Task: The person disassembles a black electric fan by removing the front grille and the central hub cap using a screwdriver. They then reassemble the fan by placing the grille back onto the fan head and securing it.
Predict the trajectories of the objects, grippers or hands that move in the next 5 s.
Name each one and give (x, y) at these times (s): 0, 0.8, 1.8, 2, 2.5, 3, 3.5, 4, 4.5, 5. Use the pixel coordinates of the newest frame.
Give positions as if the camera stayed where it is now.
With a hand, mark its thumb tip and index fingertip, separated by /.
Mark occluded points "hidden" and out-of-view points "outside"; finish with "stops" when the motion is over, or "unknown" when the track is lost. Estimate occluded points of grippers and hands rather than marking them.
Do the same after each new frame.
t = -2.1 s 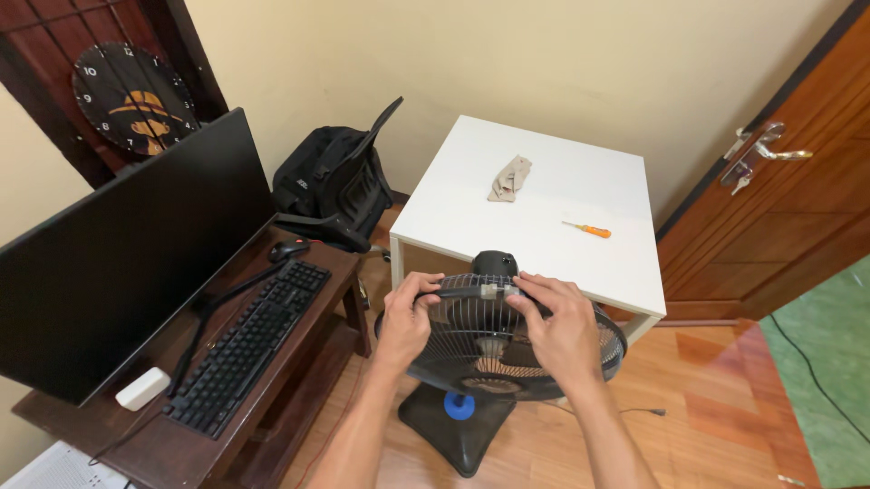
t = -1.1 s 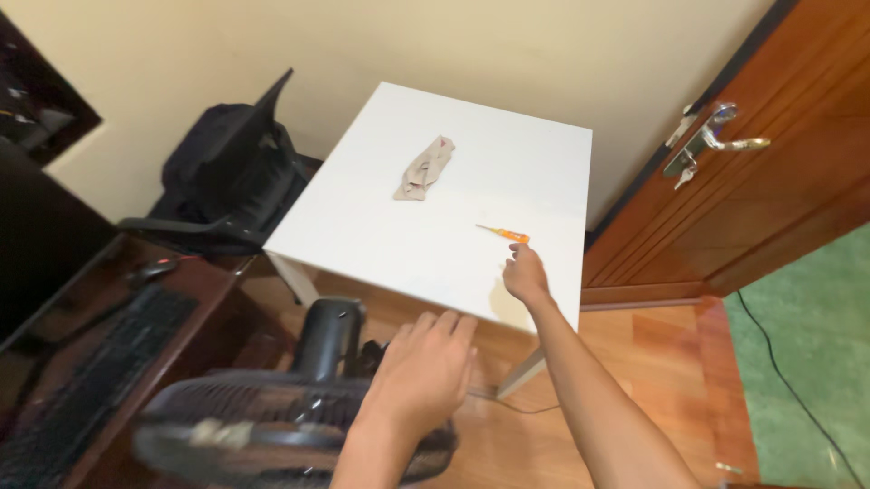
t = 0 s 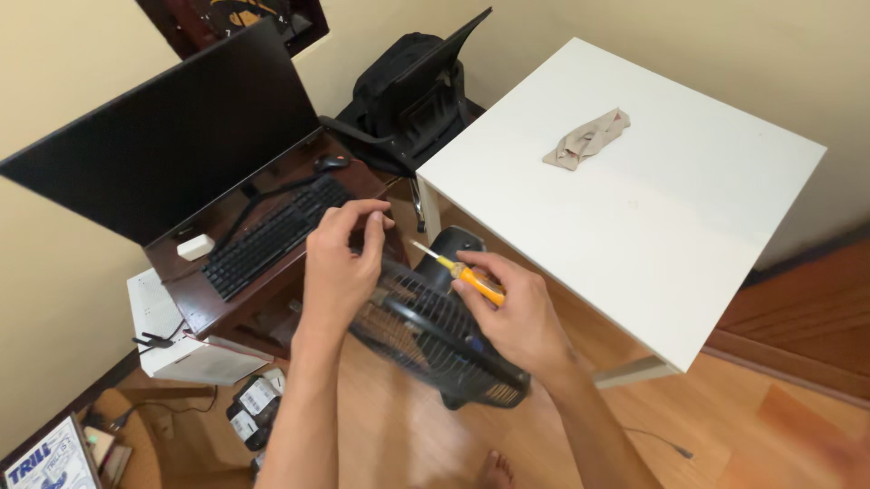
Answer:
orange-handled screwdriver: (462, 273) (384, 348) (389, 351) (404, 348) (416, 346) (412, 351) (431, 355) (378, 345) (408, 384) (466, 354)
black electric fan: (435, 326) (400, 321) (410, 324) (416, 322) (422, 329) (418, 328) (421, 329) (400, 348) (399, 325) (433, 325)
left hand: (379, 216)/(385, 205) (367, 282)/(378, 269) (366, 276)/(380, 264) (364, 271)/(380, 261) (364, 277)/(380, 263) (362, 277)/(376, 261) (371, 283)/(384, 267) (366, 313)/(374, 281) (352, 361)/(395, 280) (379, 363)/(444, 290)
right hand: (459, 280)/(465, 257) (411, 333)/(421, 314) (418, 324)/(420, 305) (421, 325)/(421, 304) (427, 324)/(423, 303) (423, 331)/(418, 308) (445, 321)/(444, 312) (413, 320)/(424, 302) (449, 378)/(465, 381) (488, 362)/(503, 371)

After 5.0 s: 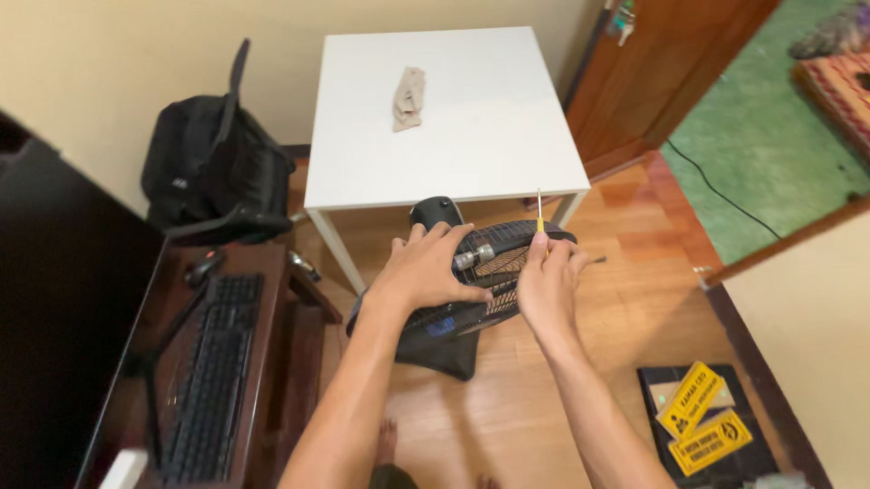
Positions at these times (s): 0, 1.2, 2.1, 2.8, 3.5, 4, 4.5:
orange-handled screwdriver: (541, 228) (559, 225) (526, 229) (532, 231) (534, 227) (531, 224) (530, 221)
black electric fan: (462, 276) (504, 219) (501, 213) (498, 214) (501, 212) stops
left hand: (483, 307)/(466, 228) (557, 219)/(525, 145) (567, 166)/(579, 182) (567, 164)/(578, 181) (570, 163)/(580, 178) (567, 165)/(577, 181) (568, 161)/(568, 180)
right hand: (538, 239)/(541, 245) (553, 226)/(555, 234) (518, 229)/(520, 241) (528, 232)/(522, 246) (532, 230)/(528, 243) (521, 226)/(531, 237) (517, 215)/(533, 230)

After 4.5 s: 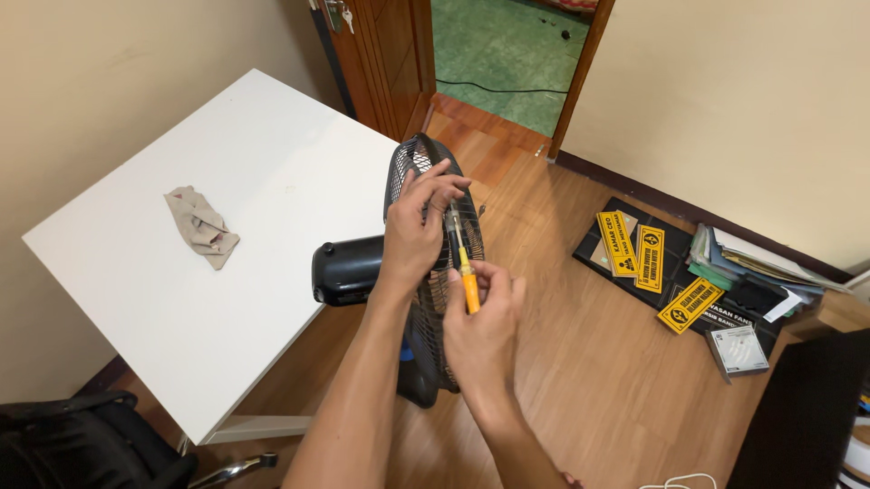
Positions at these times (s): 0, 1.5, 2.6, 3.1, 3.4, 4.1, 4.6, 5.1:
left hand: (450, 183)/(458, 197) (442, 188)/(454, 197) (436, 190)/(447, 193) (437, 192)/(449, 192) (436, 191)/(450, 193) (435, 191)/(451, 190) (433, 190)/(445, 189) (426, 193)/(439, 186)
right hand: (453, 272)/(471, 269) (479, 268)/(475, 277) (453, 260)/(471, 263) (452, 257)/(482, 252) (468, 259)/(460, 269) (452, 251)/(483, 250) (459, 247)/(471, 258) (448, 247)/(459, 255)

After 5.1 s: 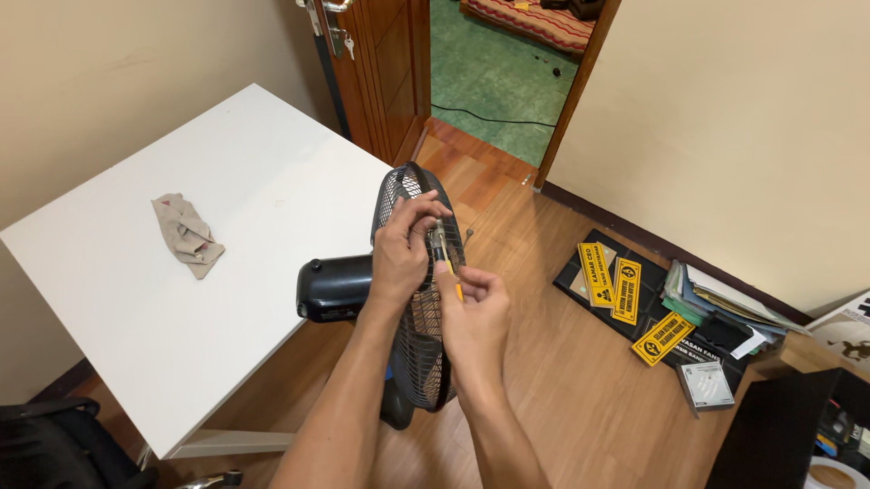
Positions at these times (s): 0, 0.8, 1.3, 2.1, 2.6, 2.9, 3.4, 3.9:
orange-handled screwdriver: (451, 273) (448, 270) (452, 281) (445, 283) (442, 265) (450, 285) (444, 280) (439, 258)
right hand: (443, 269)/(453, 278) (449, 268)/(459, 263) (447, 265)/(454, 269) (446, 266)/(438, 268) (441, 267)/(442, 262) (454, 263)/(445, 258) (447, 261)/(439, 268) (436, 261)/(436, 273)

